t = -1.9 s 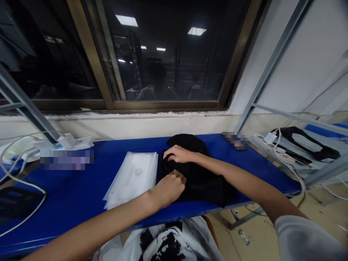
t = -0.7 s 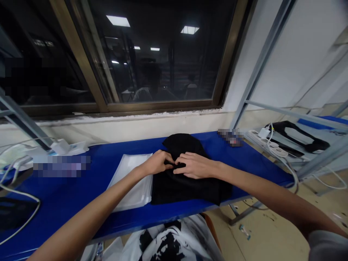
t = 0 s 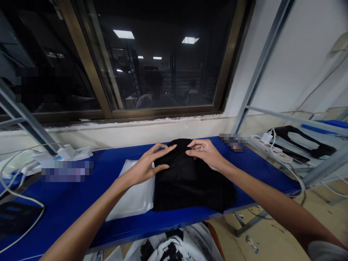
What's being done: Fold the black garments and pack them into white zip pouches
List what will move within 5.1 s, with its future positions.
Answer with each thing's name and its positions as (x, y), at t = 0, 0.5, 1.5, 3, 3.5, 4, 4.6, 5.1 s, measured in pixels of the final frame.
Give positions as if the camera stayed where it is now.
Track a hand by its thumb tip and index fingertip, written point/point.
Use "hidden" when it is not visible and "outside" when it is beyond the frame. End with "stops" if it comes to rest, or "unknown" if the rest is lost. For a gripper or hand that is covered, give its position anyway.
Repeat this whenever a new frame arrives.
black shorts: (182, 161) (178, 161) (186, 161) (182, 155) (189, 152) (188, 155) (193, 158) hidden
white zip pouch: (135, 192) (135, 192) (133, 188) (154, 144) (166, 143) (160, 153) (173, 162) (166, 161)
left hand: (169, 165)/(176, 146) (167, 157)/(171, 159) (148, 173)/(145, 170) unknown
right hand: (185, 152)/(188, 151) (186, 154)/(182, 150) (186, 150)/(185, 150) (170, 154)/(175, 149) (182, 149)/(187, 143) (176, 156)/(179, 148) (182, 147)/(181, 149) (174, 158)/(169, 143)

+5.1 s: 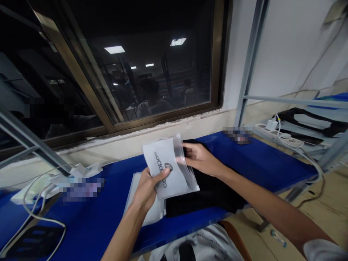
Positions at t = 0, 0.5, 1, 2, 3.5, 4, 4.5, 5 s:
white zip pouch: (170, 167) (151, 162) (164, 165) (155, 164) (150, 159) stops
black shorts: (207, 190) (207, 190) (207, 190) (207, 190) (207, 190) (199, 178) (204, 162) (198, 175)
left hand: (170, 168)/(168, 164) (154, 162)/(150, 156) (141, 145)/(137, 138) (139, 135)/(136, 134) (160, 153)/(156, 150) (201, 170)/(208, 158) (184, 136)/(180, 135) (178, 186)/(182, 178)
right hand: (177, 163)/(171, 149) (179, 158)/(174, 145) (183, 142)/(180, 145) (178, 157)/(178, 157) (213, 157)/(211, 153) (234, 188)/(225, 194) (235, 158)/(226, 162) (226, 173)/(217, 164)

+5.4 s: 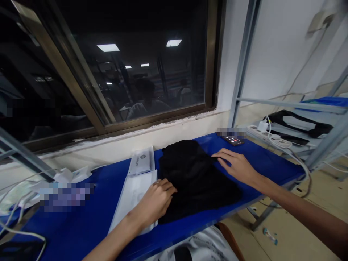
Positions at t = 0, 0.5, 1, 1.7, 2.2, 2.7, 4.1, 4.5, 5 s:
black shorts: (193, 178) (201, 186) (181, 127) (194, 192) (196, 200) (196, 198) (191, 179) (187, 176) (189, 176)
left hand: (171, 195)/(177, 193) (140, 123)/(147, 126) (124, 120)/(132, 122) (174, 149)/(172, 148) (178, 182)/(178, 181) (180, 181)/(180, 175) (161, 180)/(164, 179) (158, 170)/(161, 168) (180, 173)/(182, 167)
right hand: (218, 158)/(211, 157) (232, 107)/(230, 102) (244, 105)/(238, 98) (194, 151)/(194, 148) (213, 170)/(211, 169) (204, 174)/(197, 169) (207, 166)/(207, 166) (210, 158)/(209, 158) (197, 170)/(194, 164)

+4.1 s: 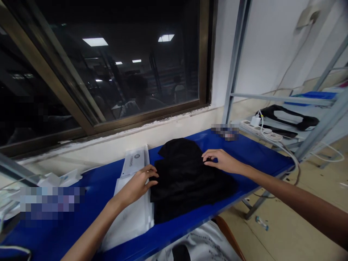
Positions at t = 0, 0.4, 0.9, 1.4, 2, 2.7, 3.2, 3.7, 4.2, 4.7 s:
black shorts: (188, 178) (184, 174) (186, 174) (189, 174) (184, 174) (178, 165) (170, 167) (164, 166) (164, 173) (164, 162)
left hand: (157, 180)/(160, 179) (153, 170)/(157, 167) (177, 171)/(179, 165) (179, 172)/(179, 175) (183, 191)/(182, 192) (170, 174)/(177, 167) (159, 161)/(164, 153) (154, 157)/(158, 154) (160, 165)/(162, 161) (155, 165)/(157, 148)
right hand: (204, 163)/(204, 163) (206, 154)/(205, 154) (193, 168)/(191, 162) (211, 169)/(200, 171) (167, 159)/(163, 161) (171, 153)/(170, 154) (168, 160)/(167, 154) (168, 155)/(168, 153) (167, 168)/(163, 156) (160, 159)/(159, 155)

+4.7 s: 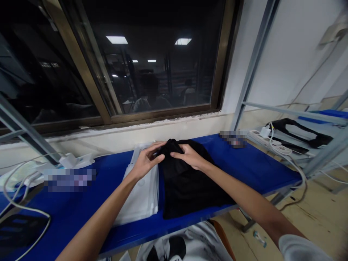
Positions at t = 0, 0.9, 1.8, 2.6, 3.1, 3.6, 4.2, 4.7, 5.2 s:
black shorts: (173, 156) (177, 153) (173, 156) (177, 151) (182, 147) (185, 149) (183, 150) (187, 147) (185, 144)
white zip pouch: (140, 196) (138, 193) (163, 144) (166, 143) (169, 146) (169, 154) (161, 153) (167, 153) (169, 153)
left hand: (165, 157)/(168, 143) (155, 184)/(146, 183) (158, 160)/(163, 142) (161, 166)/(172, 146) (168, 164)/(176, 151) (161, 149)/(158, 142) (158, 149)/(156, 139) (164, 158)/(162, 145) (170, 161)/(167, 150)
right hand: (170, 153)/(168, 150) (177, 146)/(178, 143) (172, 156)/(166, 149) (173, 150)/(174, 145) (177, 146)/(180, 143) (182, 149)/(182, 144) (184, 148)/(182, 144) (184, 144)/(184, 140) (176, 145)/(177, 138)

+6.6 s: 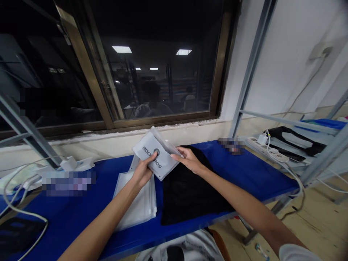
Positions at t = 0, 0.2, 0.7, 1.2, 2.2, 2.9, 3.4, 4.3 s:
white zip pouch: (157, 153) (160, 150) (173, 162) (179, 153) (148, 149) (146, 158) (143, 156) (143, 156)
black shorts: (193, 190) (193, 190) (193, 190) (193, 190) (193, 190) (197, 183) (192, 171) (198, 181)
left hand: (159, 153)/(156, 149) (151, 148)/(151, 146) (184, 148)/(186, 145) (169, 140)/(166, 139) (143, 139)/(138, 137) (153, 153)/(147, 148) (175, 150)/(175, 147) (179, 164)/(179, 159)
right hand: (172, 155)/(171, 150) (177, 148)/(177, 149) (181, 148)/(182, 153) (195, 134)/(195, 141) (168, 162)/(168, 165) (192, 149)/(194, 146) (190, 138)/(191, 138) (199, 153)/(197, 153)

